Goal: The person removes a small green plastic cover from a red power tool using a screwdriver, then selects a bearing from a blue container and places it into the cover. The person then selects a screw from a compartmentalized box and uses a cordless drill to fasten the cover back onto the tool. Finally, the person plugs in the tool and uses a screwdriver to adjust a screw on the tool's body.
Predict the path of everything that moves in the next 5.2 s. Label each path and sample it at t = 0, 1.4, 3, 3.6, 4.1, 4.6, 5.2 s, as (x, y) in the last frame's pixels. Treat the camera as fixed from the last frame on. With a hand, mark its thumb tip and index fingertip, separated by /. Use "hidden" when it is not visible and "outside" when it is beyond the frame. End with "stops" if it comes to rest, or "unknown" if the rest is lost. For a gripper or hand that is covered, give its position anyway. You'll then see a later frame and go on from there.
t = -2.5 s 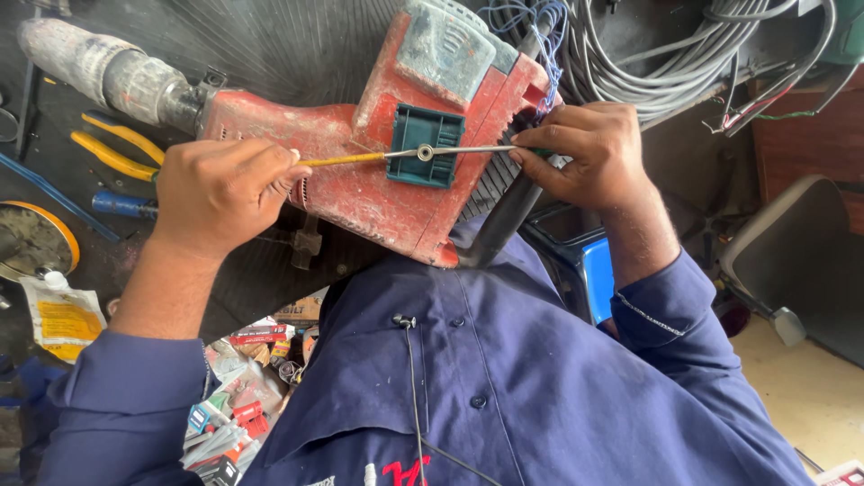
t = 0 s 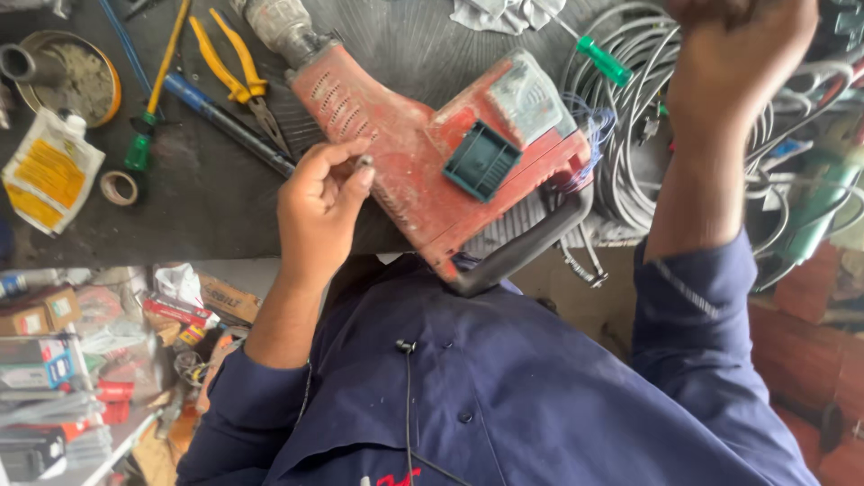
small metal bearing: (365, 162) (148, 250) (141, 259) (390, 169) (431, 164) stops
blue plastic cup: hidden (202, 234) (218, 239) (226, 248) stops
bunch of bearings and metal parts: hidden (130, 235) (145, 240) hidden hidden (164, 233) (164, 233)
left hand: (369, 173)/(364, 146) (123, 255)/(120, 248) (108, 259)/(98, 250) (364, 156)/(358, 156) (359, 161)/(361, 139) (182, 321)/(164, 277) (190, 312)/(161, 271)
right hand: outside (191, 245)/(187, 233) (205, 260)/(198, 230) (303, 314)/(290, 292) (363, 308)/(359, 292) (282, 287)/(269, 252) (261, 292)/(249, 242)

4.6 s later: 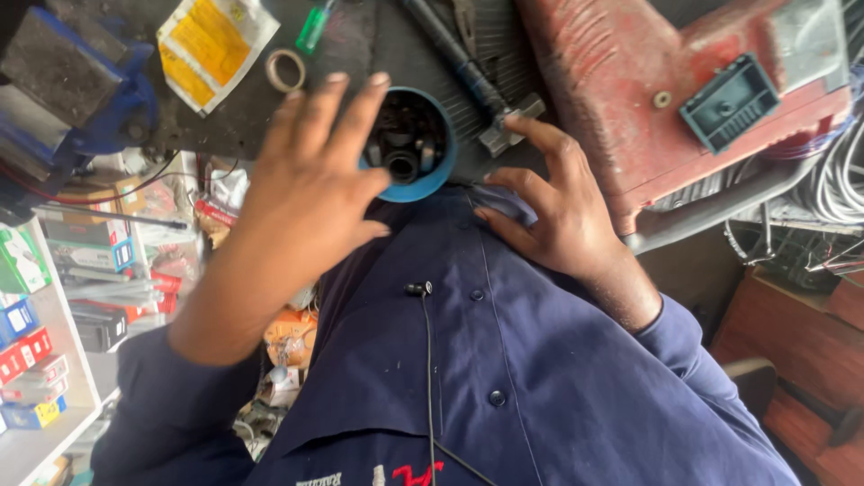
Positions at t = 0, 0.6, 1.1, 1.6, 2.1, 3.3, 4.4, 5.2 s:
blue plastic cup: (408, 143) (408, 143) (408, 143) (408, 143) (408, 143) (408, 143) (353, 145) (368, 144)
large steel ball bearing: hidden hidden hidden hidden hidden (337, 138) (277, 116) (277, 116)
left hand: (383, 232)/(374, 183) (381, 224)/(358, 175) (405, 149)/(406, 133) (383, 144)/(381, 134) (353, 130)/(330, 133) (283, 121)/(283, 104) (236, 126)/(227, 105) (353, 240)/(340, 192)
right hand: (482, 214)/(493, 175) (442, 215)/(458, 159) (440, 199)/(459, 158) (429, 205)/(443, 159) (422, 198)/(435, 151) (475, 195)/(512, 171) (342, 138)/(356, 145) (375, 237)/(366, 226)

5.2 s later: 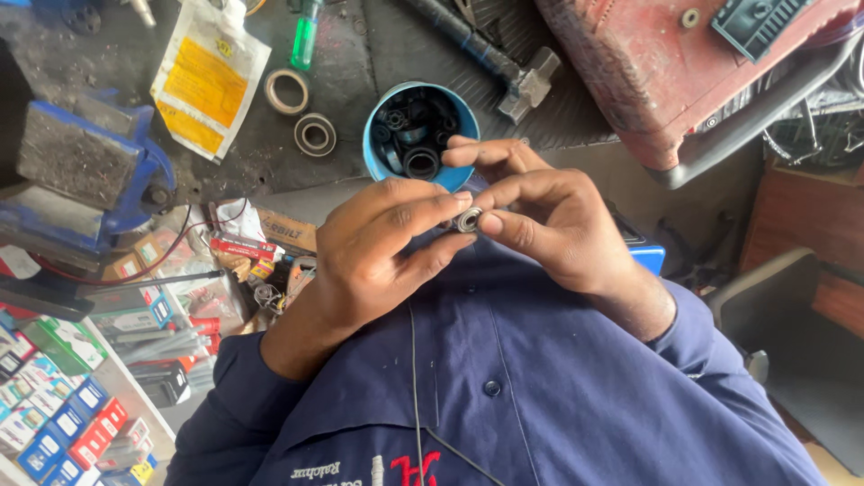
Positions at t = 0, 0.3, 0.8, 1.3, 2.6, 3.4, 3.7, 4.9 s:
dark green plastic cover: (756, 20) (756, 20) (756, 20) (756, 20) (780, 1) outside outside outside
small shiny metal bearing: (467, 220) (501, 222) (689, 169) (799, 124) outside outside outside (790, 2)
left hand: (465, 235)/(455, 192) (493, 235)/(494, 199) (650, 234)/(671, 177) (796, 164)/(761, 157) (797, 22)/outside (788, 16)/outside (785, 18)/outside (758, 156)/(760, 143)
right hand: (485, 226)/(470, 217) (505, 232)/(490, 222) (661, 187)/(640, 178) (778, 132)/(768, 125) (759, 52)/outside (762, 49)/outside (759, 54)/outside (780, 39)/(819, 31)

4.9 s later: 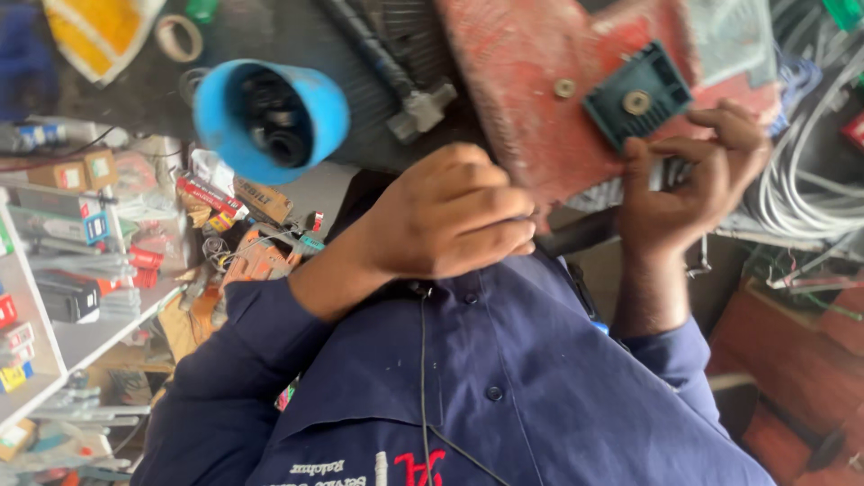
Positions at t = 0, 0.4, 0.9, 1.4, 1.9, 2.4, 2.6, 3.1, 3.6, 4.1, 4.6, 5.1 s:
blue plastic cup: (271, 120) (271, 120) (271, 120) (271, 120) (255, 122) (257, 116) (230, 131) (233, 145) (219, 135) (231, 118) (227, 90) (214, 127)
small shiny metal bearing: (636, 103) (626, 95) (615, 93) hidden hidden hidden hidden (336, 73) stops
bunch of bearings and metal parts: (275, 119) (275, 119) (275, 119) (275, 119) (249, 112) (217, 104) (203, 123) (232, 59) (221, 43) (226, 11) outside (224, 21)
left hand: (522, 240)/(517, 226) (159, 174)/(135, 171) (148, 121)/(121, 92) (180, 120)/(175, 99) (156, 116)/(159, 97) (275, 157)/(165, 54) (241, 178)/(133, 60) (206, 120)/(192, 87) (183, 136)/(177, 69) (173, 96)/(175, 72) (159, 67)/(180, 47) (170, 130)/(162, 53)
right hand: (622, 137)/(659, 140) (624, 140)/(637, 102) (597, 120)/(606, 100) (324, 85)/(324, 78) (226, 119)/(227, 113) (186, 161)/(191, 39) (212, 204)/(246, 46) (239, 119)/(255, 140) (215, 143)/(245, 118) (247, 107)/(260, 121) (241, 84)/(255, 103) (218, 149)/(247, 115)

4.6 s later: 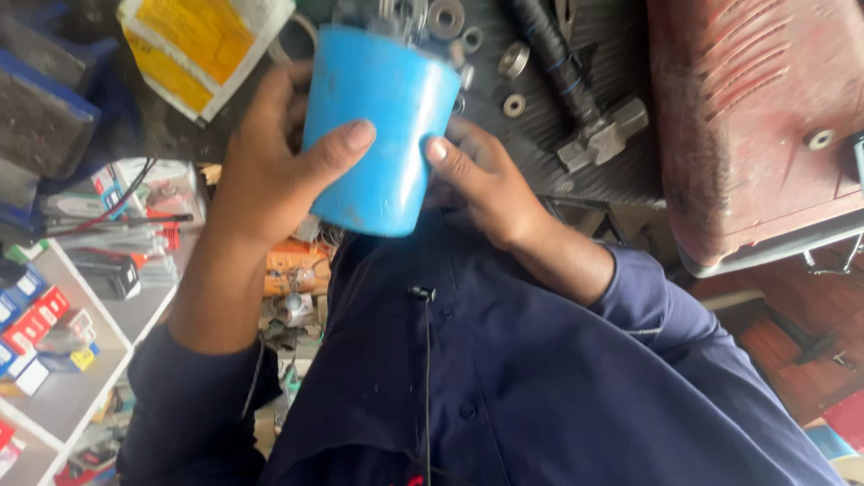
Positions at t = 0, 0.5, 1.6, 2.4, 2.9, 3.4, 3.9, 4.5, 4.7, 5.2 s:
blue plastic cup: (379, 131) (361, 173) (300, 147) (265, 144) (251, 142) (229, 160) (229, 160) (228, 159) (227, 156) (191, 166)
bunch of bearings and metal parts: (419, 24) (391, 54) (388, 67) (376, 68) (377, 67) (385, 56) stops
left hand: (356, 152)/(326, 86) (349, 209)/(307, 97) (313, 202)/(263, 96) (283, 218)/(217, 106) (267, 205)/(200, 109) (251, 204)/(159, 143) (259, 208)/(167, 151) (261, 209)/(163, 147) (256, 208)/(156, 143) (252, 211)/(118, 165)
right hand: (438, 153)/(407, 140) (398, 220)/(393, 152) (430, 201)/(429, 160) (382, 154)/(321, 140) (404, 148)/(346, 132) (403, 189)/(363, 160) (335, 181)/(303, 169) (352, 167)/(340, 156) (355, 169)/(349, 164) (350, 168)/(337, 155)

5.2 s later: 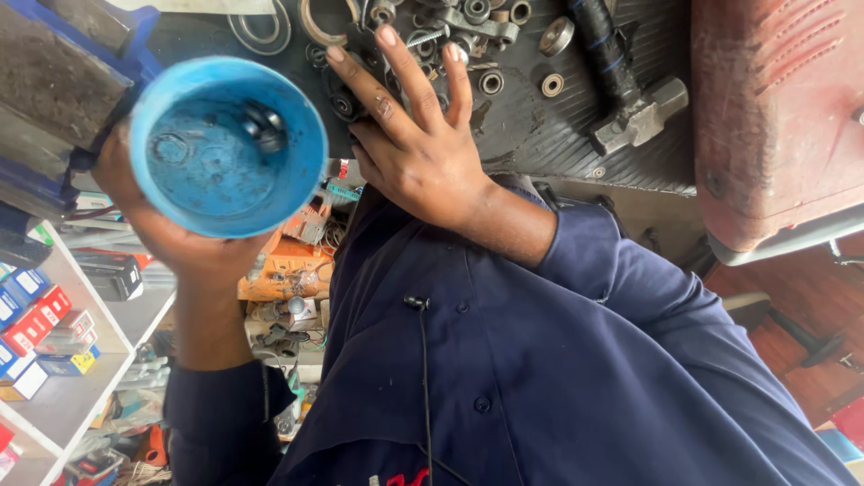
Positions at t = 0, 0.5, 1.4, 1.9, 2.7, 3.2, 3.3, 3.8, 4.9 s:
small dark bearing: (344, 104) (464, 225) (713, 251) (843, 258) outside outside outside hidden outside
left hand: (286, 194)/(158, 139) (331, 222)/(280, 210) (694, 249)/(704, 249) (844, 262)/(836, 257) outside outside outside outside outside
right hand: (385, 151)/(373, 137) (463, 232)/(480, 214) (726, 268)/(774, 269) (845, 261)/outside outside outside outside outside outside

